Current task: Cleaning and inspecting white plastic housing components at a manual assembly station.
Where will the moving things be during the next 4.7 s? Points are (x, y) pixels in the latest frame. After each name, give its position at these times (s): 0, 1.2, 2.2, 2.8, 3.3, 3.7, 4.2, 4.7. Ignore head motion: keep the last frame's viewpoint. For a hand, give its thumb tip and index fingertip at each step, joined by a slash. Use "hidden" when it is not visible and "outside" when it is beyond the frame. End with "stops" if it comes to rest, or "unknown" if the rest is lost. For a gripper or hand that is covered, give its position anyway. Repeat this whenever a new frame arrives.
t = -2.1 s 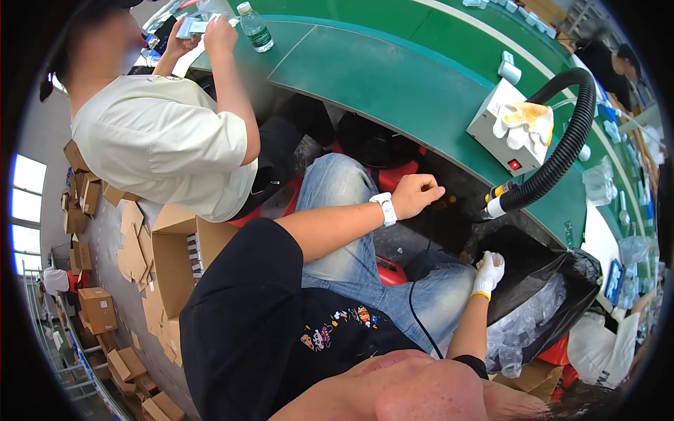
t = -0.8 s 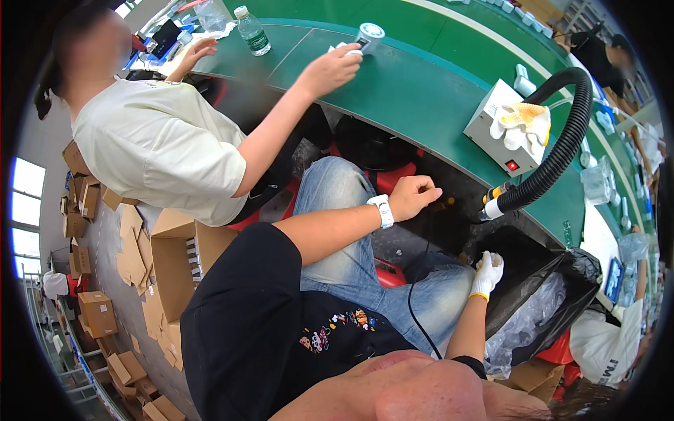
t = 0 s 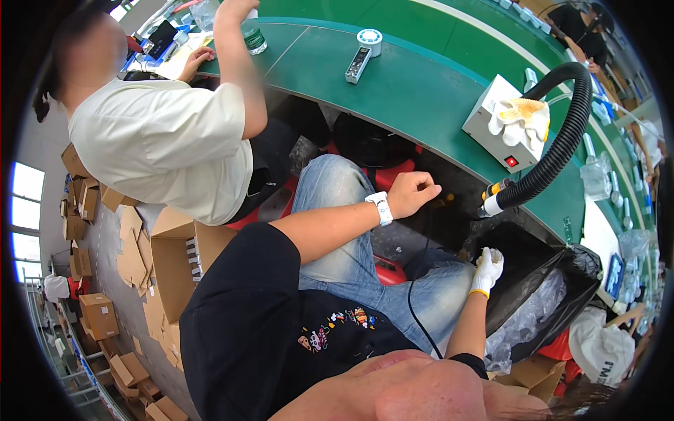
light blue handheld fan: (362, 55) (474, 188) (451, 235) (430, 312) (465, 314) (452, 318) (464, 208) (467, 52)
clear plastic cover: (492, 253) (449, 241) (449, 242) (414, 306) (435, 296) (424, 295) (437, 183) (459, 44)
left hand: (438, 188)/(430, 190) (458, 202)/(461, 191) (439, 207)/(449, 191) (388, 306)/(402, 307) (403, 280)/(423, 255) (386, 277)/(405, 251) (368, 168)/(366, 143) (439, 44)/(427, 30)
right hand: (486, 248)/(492, 249) (431, 246)/(455, 230) (458, 245)/(448, 226) (396, 304)/(400, 291) (409, 286)/(416, 275) (398, 290)/(402, 277) (464, 266)/(469, 261) (464, 250)/(464, 251)

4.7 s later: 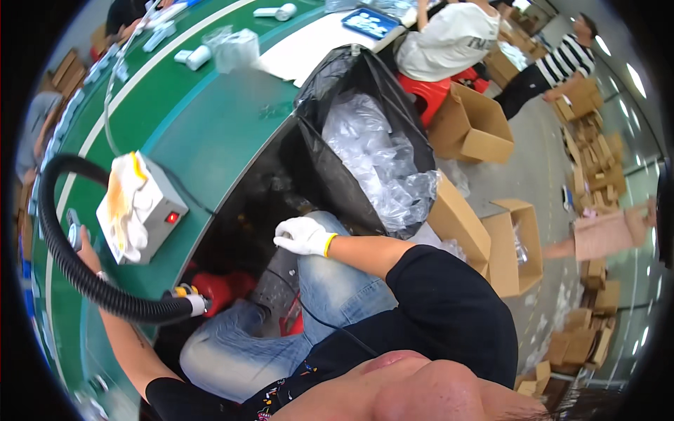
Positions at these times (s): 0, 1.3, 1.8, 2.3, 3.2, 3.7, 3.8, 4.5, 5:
clear plastic cover: hidden hidden (252, 37) (220, 113) (223, 293) (232, 276) (227, 277) (218, 289) (229, 221)
small clear plastic bag: hidden hidden (252, 37) (221, 111) (226, 289) (355, 120) (359, 122) hidden hidden
left hand: (78, 229)/(68, 236) (124, 268)/(106, 266) (129, 268)/(107, 261) (115, 268)/(103, 266) (228, 295)/(221, 289) (206, 288)/(212, 277) (201, 292)/(207, 283) (227, 298)/(243, 284) (146, 323)/(144, 313)
right hand: (276, 242)/(279, 237) (239, 90)/(250, 75) (245, 50)/(272, 23) (217, 150)/(223, 127) (228, 304)/(220, 287) (353, 125)/(352, 120) (358, 135)/(375, 127) (228, 314)/(213, 289) (226, 243)/(220, 226)

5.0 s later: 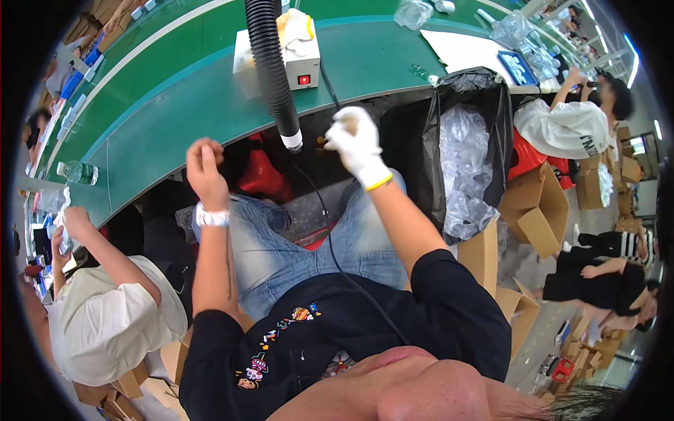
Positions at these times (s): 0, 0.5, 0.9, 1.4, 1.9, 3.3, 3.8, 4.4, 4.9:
light blue handheld fan: hidden (66, 220) (66, 220) (134, 114) (274, 159) (292, 207) (298, 201) (244, 104) (207, 28)
clear plastic cover: (343, 123) (374, 153) (366, 151) (296, 173) (336, 188) (318, 207) (317, 213) hidden hidden
clear plastic cover: hidden hidden hidden hidden hidden hidden hidden (423, 16) (336, 150)
small clear plastic bag: hidden hidden hidden hidden hidden hidden hidden (421, 15) (336, 150)
left hand: (206, 145)/(209, 139) (222, 102)/(203, 91) (218, 107)/(206, 95) (156, 116)/(134, 104) (271, 138)/(280, 130) (294, 214)/(290, 192) (283, 219)/(276, 200) (198, 44)/(194, 33) (274, 172)/(276, 162)
right hand: (327, 136)/(333, 121) (366, 160)/(370, 150) (359, 160)/(364, 148) (299, 189)/(295, 155) (332, 199)/(330, 173) (318, 218)/(309, 188) (325, 225)/(321, 211) (418, 19)/(435, 16) (326, 157)/(331, 141)

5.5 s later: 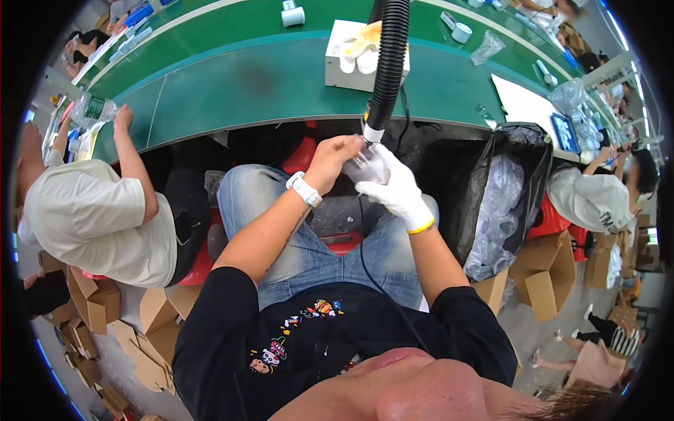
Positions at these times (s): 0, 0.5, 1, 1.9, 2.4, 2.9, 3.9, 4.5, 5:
clear plastic cover: (363, 166) (367, 171) (355, 146) (430, 169) (420, 168) (427, 168) (421, 166) stops
small clear plastic bag: (365, 167) (513, 177) hidden hidden hidden hidden hidden hidden hidden
left hand: (360, 151)/(359, 147) (349, 147)/(355, 137) (343, 152)/(340, 144) (283, 79)/(272, 64) (289, 88)/(272, 67) (289, 87)/(273, 70) (289, 89)/(273, 72) unknown
right hand: (364, 172)/(370, 152) (501, 174)/(507, 177) (379, 170)/(383, 154) (421, 175)/(430, 167) (415, 173)/(424, 166) (416, 174)/(428, 166) (413, 174)/(424, 166) stops

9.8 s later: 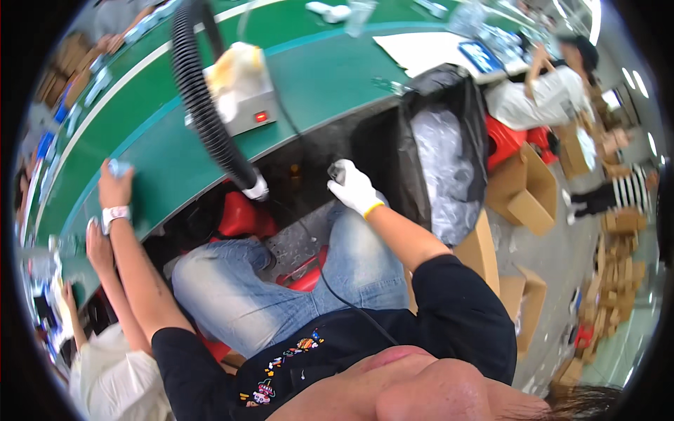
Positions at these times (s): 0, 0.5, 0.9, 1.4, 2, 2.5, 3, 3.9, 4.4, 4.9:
light blue handheld fan: (119, 169) (272, 233) (273, 202) (262, 216) (265, 251) (303, 282) (143, 102) (158, 95) (170, 91) (170, 91)
clear plastic cover: (337, 172) (317, 184) (319, 232) (290, 211) (288, 241) (320, 277) (139, 95) hidden hidden hidden
clear plastic cover: hidden hidden hidden hidden hidden hidden (354, 20) (273, 208) (287, 221) (263, 213)
small clear plastic bag: (359, 17) (359, 17) (359, 17) (359, 17) (359, 17) (359, 17) (359, 17) (272, 208) (289, 220) (440, 137)
left hand: (132, 166)/(112, 155) (264, 202)/(267, 192) (264, 177)/(255, 168) (260, 199)/(245, 192) (270, 247)/(261, 229) (313, 287)/(305, 272) (152, 107)/(148, 100) (252, 200)/(278, 193) (277, 210)/(280, 199) (238, 198)/(256, 194)
right hand: (332, 187)/(339, 169) (304, 199)/(297, 191) (317, 251)/(315, 216) (282, 213)/(285, 192) (298, 256)/(284, 223) (324, 287)/(319, 277) (359, 55)/(374, 40) (266, 213)/(271, 191) (284, 230)/(288, 215) (426, 157)/(431, 146)

